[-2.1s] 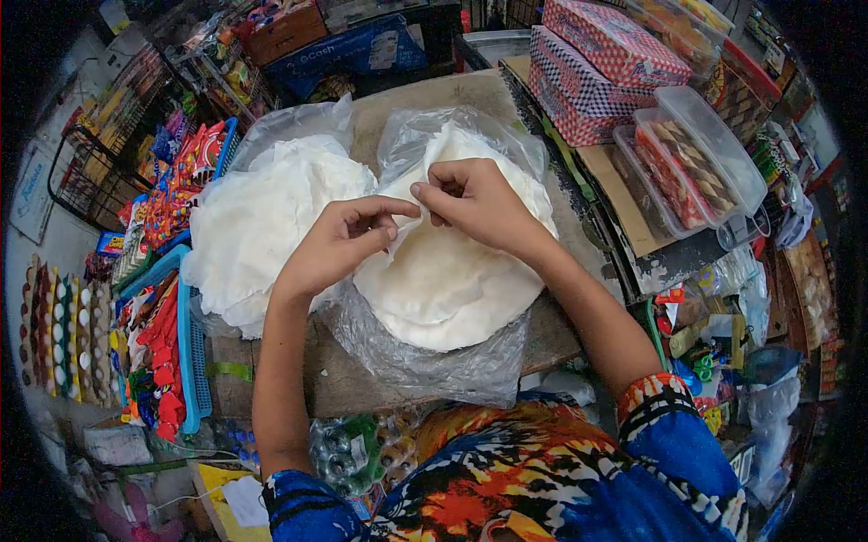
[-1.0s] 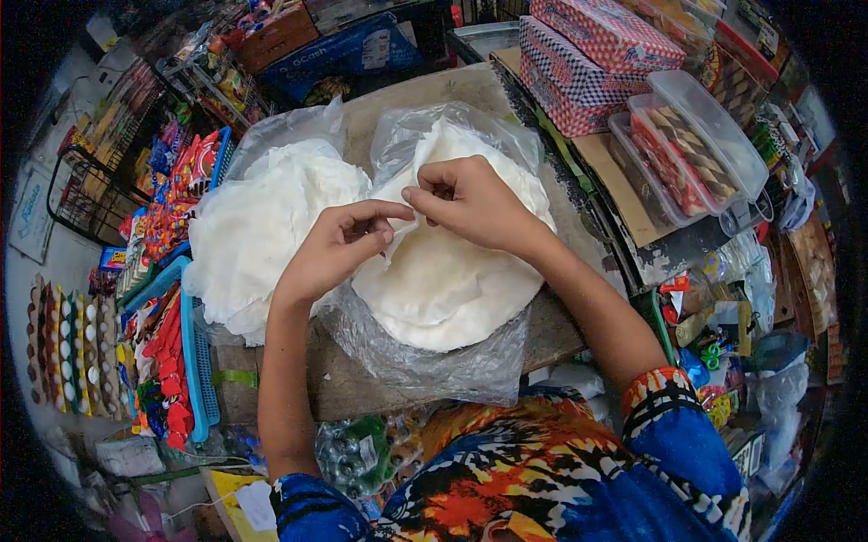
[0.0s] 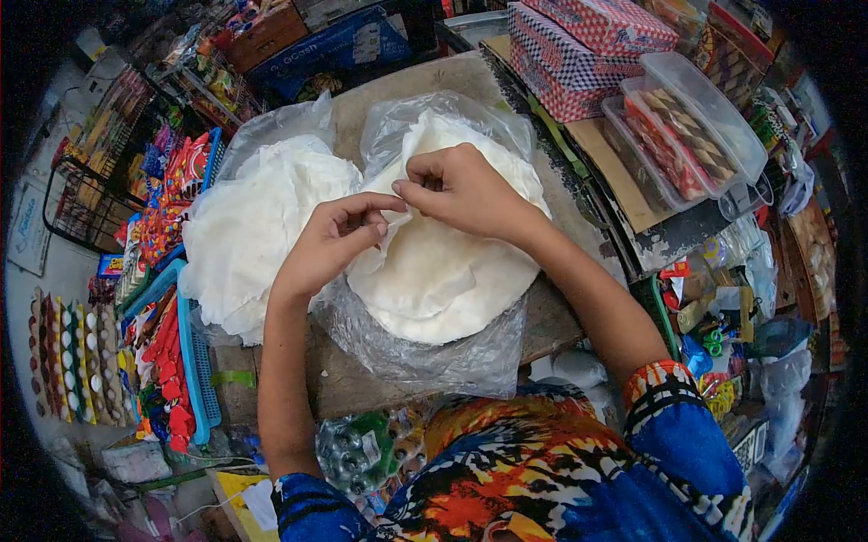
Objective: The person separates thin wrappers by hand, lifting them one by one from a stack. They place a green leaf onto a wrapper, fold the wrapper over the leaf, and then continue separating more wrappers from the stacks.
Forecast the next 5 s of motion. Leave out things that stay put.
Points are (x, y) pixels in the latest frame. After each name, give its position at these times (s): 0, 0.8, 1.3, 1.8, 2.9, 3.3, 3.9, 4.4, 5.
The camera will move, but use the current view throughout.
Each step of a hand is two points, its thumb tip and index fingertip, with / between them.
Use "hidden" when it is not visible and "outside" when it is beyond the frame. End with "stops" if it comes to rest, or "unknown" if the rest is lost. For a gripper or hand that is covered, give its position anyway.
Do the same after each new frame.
left hand: (389, 232)/(403, 210) (386, 231)/(404, 212) (387, 230)/(406, 213) (387, 231)/(404, 214) (382, 218)/(390, 184) (386, 227)/(388, 183) (353, 204)/(364, 165) (373, 212)/(384, 182) (376, 216)/(386, 189)
right hand: (407, 189)/(418, 194) (409, 192)/(422, 193) (409, 196)/(421, 196) (408, 198)/(423, 197) (392, 200)/(414, 220) (390, 214)/(404, 228) (392, 209)/(398, 217) (388, 211)/(395, 222) (391, 216)/(392, 223)

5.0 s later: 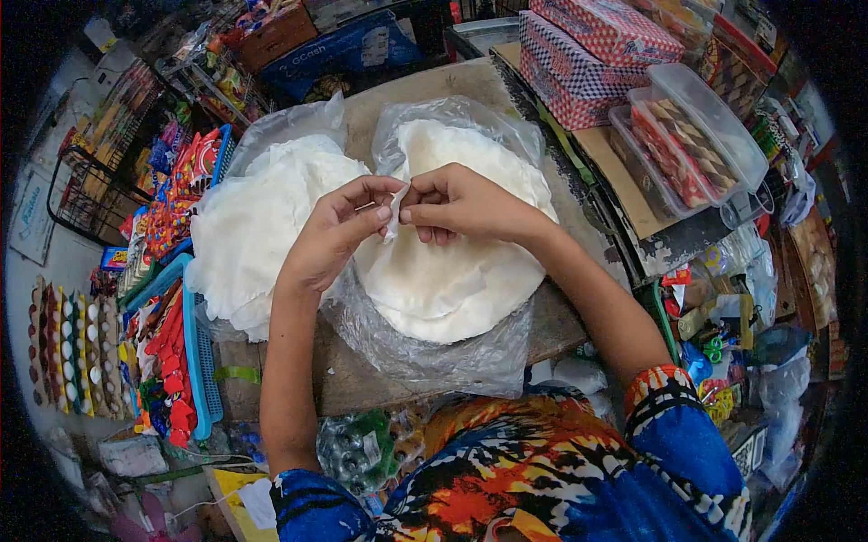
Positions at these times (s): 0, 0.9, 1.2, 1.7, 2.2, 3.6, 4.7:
thin white round wrapper: (441, 249) (439, 256) (437, 256) (439, 255) (440, 256) (422, 234) (389, 209)
thin white round wrapper: (454, 249) (452, 256) (452, 256) (452, 255) (453, 256) (434, 234) (402, 201)
left hand: (390, 215)/(400, 190) (396, 215)/(405, 195) (394, 212)/(404, 193) (393, 212)/(404, 194) (397, 215)/(408, 197) (376, 201)/(375, 171) (372, 193)/(383, 181)
right hand: (405, 216)/(405, 223) (407, 226)/(414, 235) (404, 230)/(410, 237) (408, 230)/(411, 236) (411, 232)/(414, 237) (428, 180)/(427, 187) (418, 185)/(429, 203)

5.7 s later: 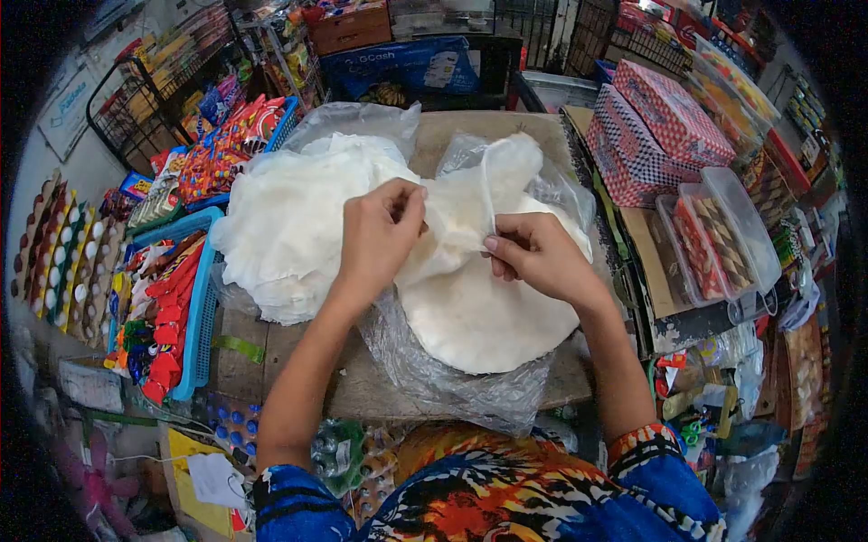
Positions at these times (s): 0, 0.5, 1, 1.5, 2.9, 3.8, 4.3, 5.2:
thin white round wrapper: (454, 214) (474, 231) (468, 261) (441, 211) (409, 213) (445, 219) (277, 178) (299, 212)
thin white round wrapper: (475, 206) (486, 231) (489, 251) (486, 217) (476, 219) (481, 217) (547, 192) (507, 254)
left hand: (423, 195)/(422, 200) (469, 230)/(470, 230) (477, 268)/(446, 263) (412, 198)/(396, 204) (353, 169)/(345, 169) (430, 198)/(418, 190) (219, 166)/(225, 171) (367, 302)/(354, 268)
right hand: (490, 244)/(494, 258) (502, 210)/(499, 213) (473, 248)/(479, 268) (519, 238)/(536, 252) (559, 190)/(559, 193) (538, 186)/(548, 193) (649, 153)/(640, 153) (578, 173)/(579, 160)

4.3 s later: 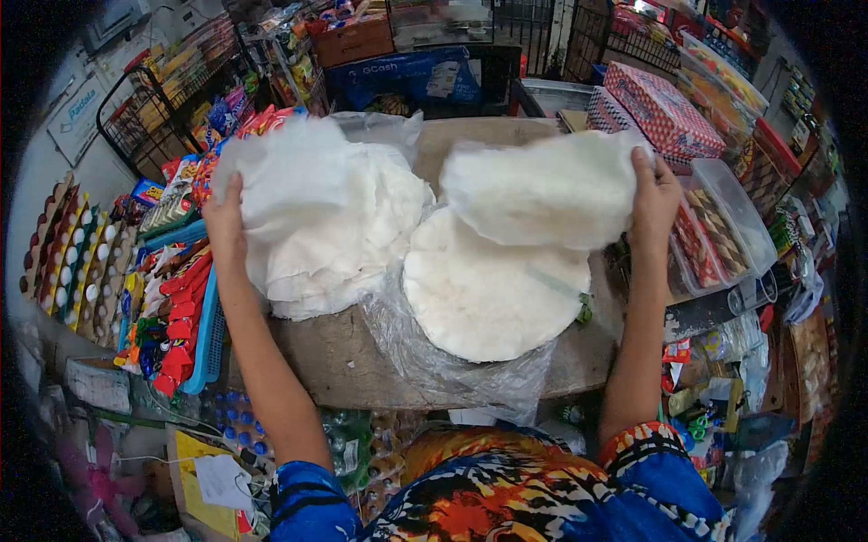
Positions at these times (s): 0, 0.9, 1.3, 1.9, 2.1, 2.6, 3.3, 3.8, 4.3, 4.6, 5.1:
thin white round wrapper: (287, 183) (306, 217) stops
thin white round wrapper: (542, 190) (506, 249) (508, 249) (519, 241) (516, 242) (516, 245) (520, 290) (494, 265) (513, 264) (526, 276) (534, 278)
left hand: (233, 171)/(239, 175) (375, 288)/(363, 258) (287, 502)/(275, 503) (287, 518)/(278, 531) (277, 516)/(266, 529) (269, 501)/(255, 502) (392, 354)/(395, 333) (501, 336)/(520, 299) (526, 322)/(529, 309) (525, 285)/(516, 286) (508, 265)/(502, 268)
right hand: (637, 147)/(629, 148) (568, 168)/(570, 157) (515, 189)/(517, 176) (541, 192)/(539, 180) (535, 196)/(533, 183) (531, 203)/(533, 192) (521, 244)/(516, 227) (535, 231)/(529, 225) (582, 175)/(572, 183) (586, 290)/(574, 326) (557, 287)/(556, 306)

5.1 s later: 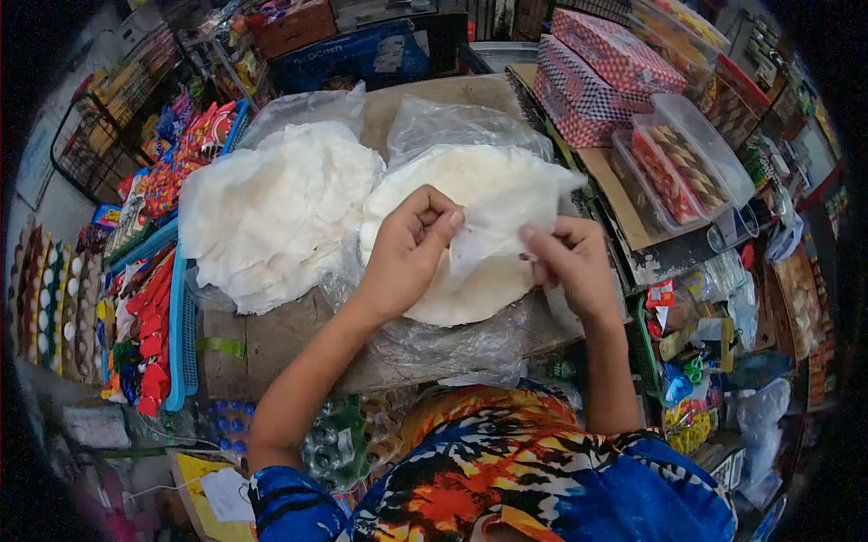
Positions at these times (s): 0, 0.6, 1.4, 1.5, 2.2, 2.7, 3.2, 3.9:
thin white round wrapper: (495, 228) (447, 234) (462, 262) (454, 268) (455, 248) (422, 232) (433, 223) (425, 218)
left hand: (463, 216)/(458, 222) (431, 210)/(417, 221) (457, 230)/(427, 225) (457, 229)/(427, 223) (416, 203)/(418, 183) (369, 164)/(372, 167) (361, 166)/(371, 144) (328, 148)/(327, 154)
right hand: (522, 234)/(524, 255) (488, 250)/(496, 265) (465, 208)/(495, 209) (448, 228)/(469, 226) (462, 180)/(475, 160) (456, 148)/(471, 166) (462, 149)/(465, 135) (488, 130)/(482, 134)

